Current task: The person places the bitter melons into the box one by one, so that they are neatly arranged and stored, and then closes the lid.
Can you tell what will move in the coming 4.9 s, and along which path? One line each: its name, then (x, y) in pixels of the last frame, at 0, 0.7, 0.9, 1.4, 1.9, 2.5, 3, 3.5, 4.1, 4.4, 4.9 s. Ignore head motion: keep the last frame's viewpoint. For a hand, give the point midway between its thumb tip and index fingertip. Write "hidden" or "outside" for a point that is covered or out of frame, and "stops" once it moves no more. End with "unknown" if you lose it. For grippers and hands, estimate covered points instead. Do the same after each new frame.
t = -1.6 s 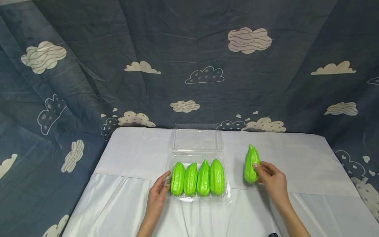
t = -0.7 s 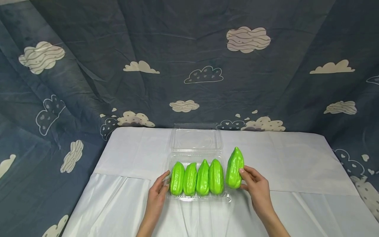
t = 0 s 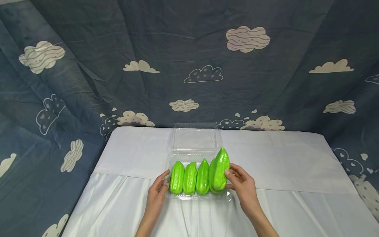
green bitter melon: (220, 170) (199, 173) (193, 174) (187, 174) (183, 174) stops
left hand: (174, 176) (175, 176) (174, 176) (175, 176) (175, 176) (175, 176) (175, 176) (175, 176) (172, 168) (170, 161) (167, 151)
right hand: (231, 166) (210, 169) (204, 169) (196, 167) (191, 166) (190, 166) (191, 167) (196, 169) (213, 168) (225, 161) (232, 149)

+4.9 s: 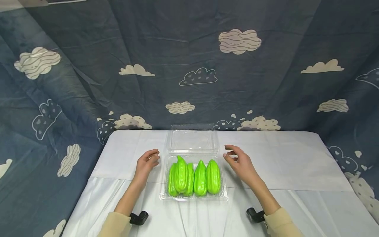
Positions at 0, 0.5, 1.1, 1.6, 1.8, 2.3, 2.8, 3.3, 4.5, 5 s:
left hand: (164, 153) (166, 147) (172, 143) (173, 140) (174, 140) (173, 138) stops
right hand: (229, 150) (227, 143) (225, 140) (224, 137) (223, 137) (222, 136) (223, 134) (223, 132) (227, 136) (227, 137)

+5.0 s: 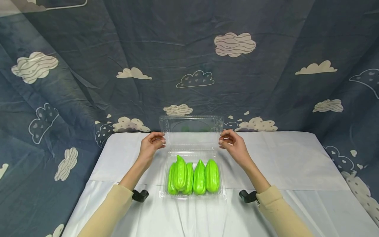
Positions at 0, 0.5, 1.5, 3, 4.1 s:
green bitter melon: (181, 173) (181, 169) (181, 161) (181, 156) (181, 150)
clear plastic clamshell box: (193, 167) (193, 163) (194, 157) (193, 154) (193, 150)

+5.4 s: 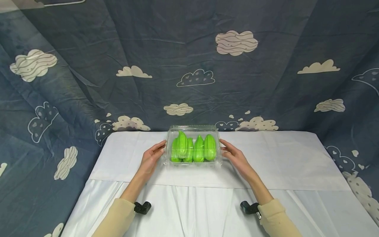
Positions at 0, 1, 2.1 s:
left hand: (170, 145) (172, 149) (174, 155)
right hand: (226, 145) (225, 149) (224, 157)

